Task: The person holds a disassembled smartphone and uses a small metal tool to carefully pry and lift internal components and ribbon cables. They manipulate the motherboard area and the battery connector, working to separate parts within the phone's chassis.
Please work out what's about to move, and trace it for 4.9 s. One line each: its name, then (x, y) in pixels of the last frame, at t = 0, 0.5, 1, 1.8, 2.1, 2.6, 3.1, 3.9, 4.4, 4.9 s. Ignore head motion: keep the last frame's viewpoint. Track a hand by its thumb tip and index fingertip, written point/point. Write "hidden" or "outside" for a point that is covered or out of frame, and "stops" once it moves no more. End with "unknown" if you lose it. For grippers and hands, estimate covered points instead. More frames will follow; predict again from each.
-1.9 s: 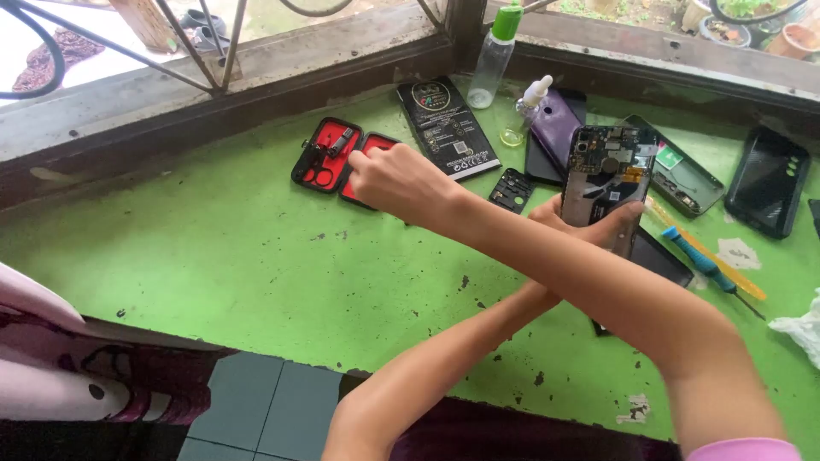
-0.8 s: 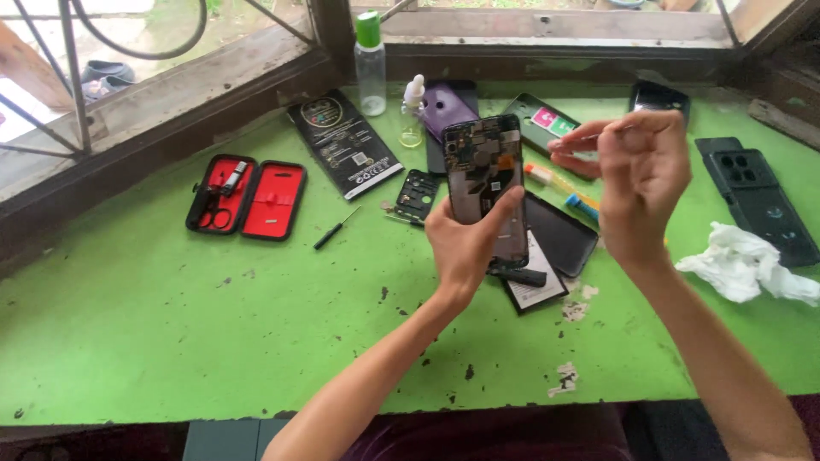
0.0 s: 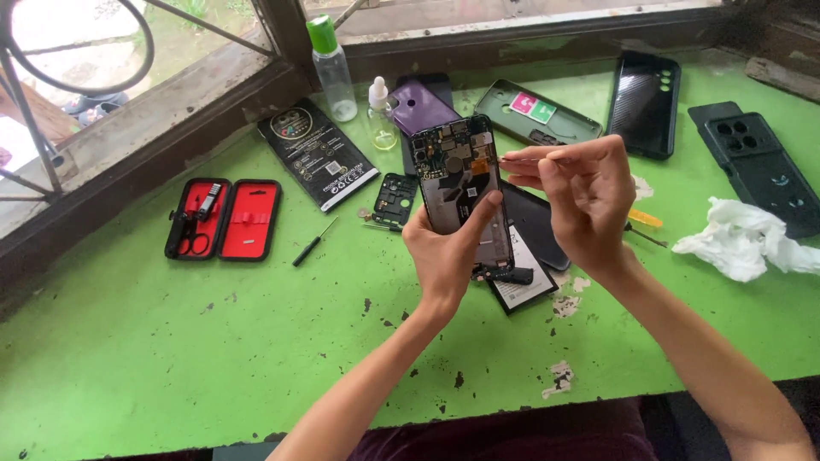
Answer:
disassembled smartphone: (463, 196) (462, 194) (464, 194) (464, 195) (467, 196) (467, 196) (473, 202) (467, 212) stops
thin silver metal tool: (532, 160) (533, 164) (533, 168) (535, 208) (538, 202) (540, 206) (542, 212) (541, 221) (545, 212) (544, 210)
left hand: (509, 187)/(482, 218) (507, 187)/(480, 219) (510, 187)/(484, 216) (510, 190)/(485, 219) (512, 192)/(486, 220) (518, 189)/(487, 225) (524, 193)/(487, 230) (525, 191)/(493, 217) (516, 193)/(489, 221) (517, 196)/(491, 218)
right hand: (543, 161)/(552, 157) (547, 166)/(556, 162) (541, 170)/(553, 166) (519, 209)/(528, 206) (534, 210)/(543, 201) (534, 216)/(547, 205) (540, 224)/(554, 209) (544, 231)/(558, 217) (545, 217)/(557, 215) (545, 219)/(560, 212)

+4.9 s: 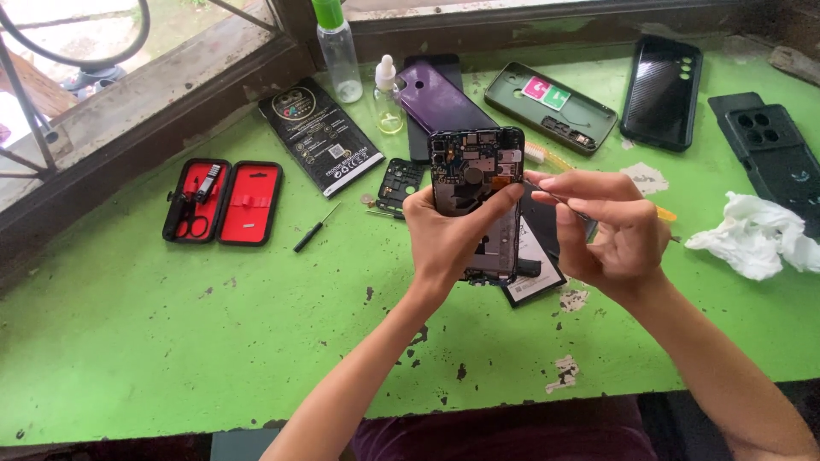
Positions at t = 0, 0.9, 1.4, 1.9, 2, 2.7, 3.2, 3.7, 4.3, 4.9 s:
disassembled smartphone: (477, 204) (478, 206) (477, 205) (489, 208) stops
thin silver metal tool: (559, 200) (563, 200) (593, 174) (575, 184) (574, 185) hidden hidden hidden hidden hidden
left hand: (530, 184)/(502, 208) (532, 187)/(507, 206) (518, 191)/(500, 210) (544, 189)/(516, 211) (541, 192)/(514, 213) (544, 189)/(514, 217) (549, 190)/(516, 226) (549, 190)/(514, 225) (552, 197)/(514, 233) (549, 190)/(509, 233)
right hand: (559, 209)/(576, 201) (562, 207)/(576, 203) (605, 150)/(612, 144) (531, 183)/(538, 173) (531, 182)/(540, 172) (535, 184)/(536, 176) (533, 183)/(535, 179) (536, 185)/(537, 180) (536, 187)/(543, 192) (538, 183)/(538, 197)

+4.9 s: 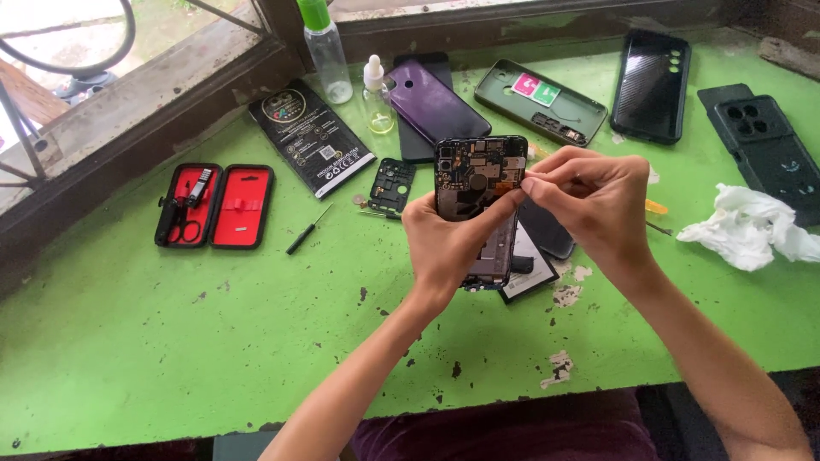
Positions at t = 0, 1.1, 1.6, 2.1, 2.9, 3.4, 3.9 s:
right hand: (526, 180)/(526, 193) (522, 176)/(520, 179) (521, 179)/(524, 189) (521, 177)/(525, 190) (522, 184)/(523, 177) (521, 182)/(527, 183) (522, 185)/(528, 185)

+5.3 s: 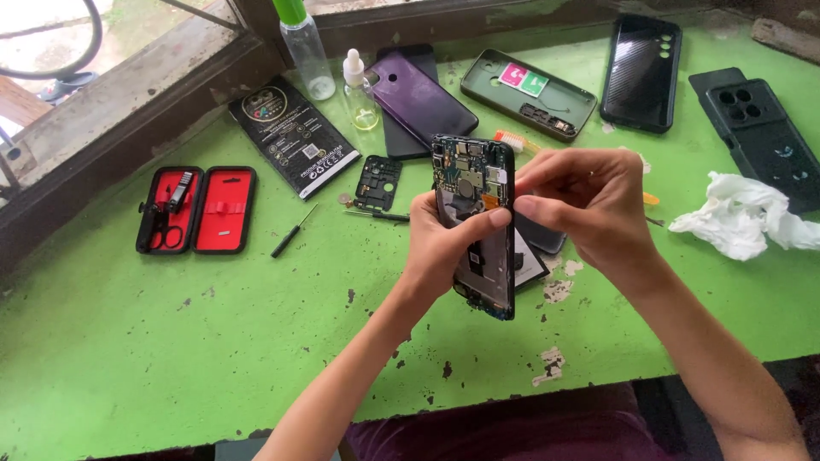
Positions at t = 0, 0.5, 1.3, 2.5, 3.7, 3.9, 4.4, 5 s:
disassembled smartphone: (475, 223) (478, 214) (472, 205) (460, 202) (434, 191) (427, 192) (439, 179) (421, 185)
left hand: (524, 212)/(495, 217) (523, 207)/(502, 199) (527, 196)/(500, 199) (512, 183)/(487, 208) (478, 155)/(455, 205) (465, 155)/(445, 192) (474, 163)/(446, 184) (438, 156)/(426, 193)
right hand: (511, 202)/(516, 191) (523, 200)/(525, 188) (512, 186)/(516, 174) (515, 183)/(511, 172) (478, 207)/(477, 183) (515, 160)/(491, 143) (254, 211)/(244, 218) (292, 274)/(274, 277)

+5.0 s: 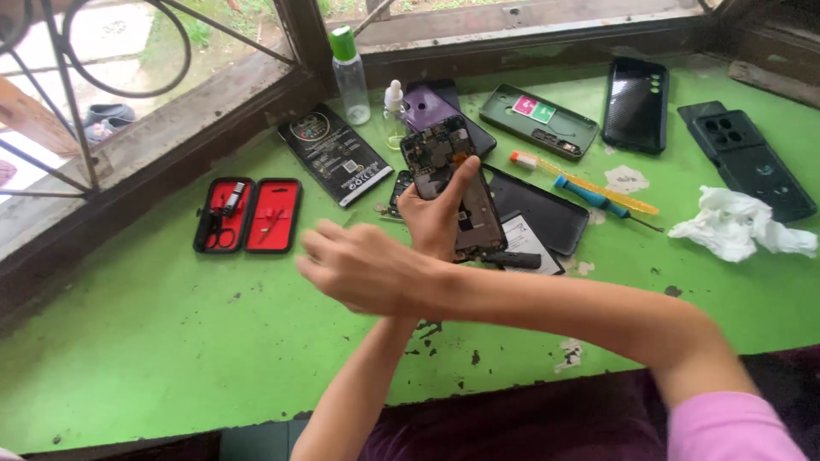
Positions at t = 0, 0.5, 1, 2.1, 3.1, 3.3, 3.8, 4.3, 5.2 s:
disassembled smartphone: (455, 190) (462, 193) (460, 184) (475, 192) stops
small black screwdriver: (338, 232) (338, 232) (323, 247) (577, 153) (561, 177) stops
left hand: (471, 165)/(459, 197) (479, 166)/(467, 193) (485, 169)/(462, 192) (514, 167)/(489, 199) (519, 166)/(499, 196) stops
right hand: (340, 265)/(327, 266) (560, 227)/(553, 215) (342, 229)/(335, 231) (566, 161)/(577, 153) (551, 185)/(560, 175) stops

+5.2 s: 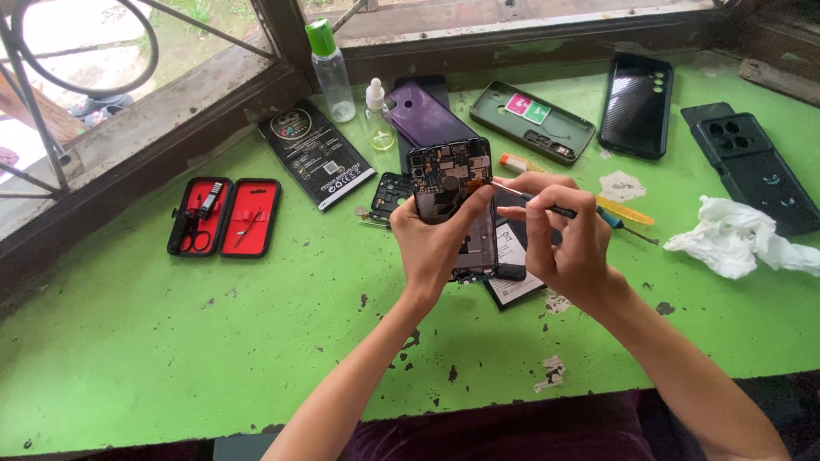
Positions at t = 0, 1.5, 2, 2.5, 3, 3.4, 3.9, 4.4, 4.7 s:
disassembled smartphone: (454, 207) (456, 211) (458, 213) (469, 219) (471, 219) (464, 216) (458, 211) (459, 207) (447, 201)
small black screwdriver: (536, 200) (593, 206) (553, 170) (556, 190) (559, 186) (551, 188) (542, 198) (543, 193) (532, 201)
left hand: (493, 185)/(473, 213) (502, 192)/(480, 218) (508, 194)/(482, 221) (513, 199)/(485, 231) (519, 198)/(489, 234) (513, 192)/(484, 225) (505, 182)/(481, 220) (505, 192)/(477, 212) (484, 177)/(465, 202)
right hand: (525, 205)/(537, 199) (564, 203)/(574, 195) (543, 168)/(525, 183) (511, 196)/(510, 185) (516, 193)/(516, 188) (503, 208)/(504, 192) (489, 211)/(493, 200) (489, 205)/(495, 194) (483, 226)/(487, 210)

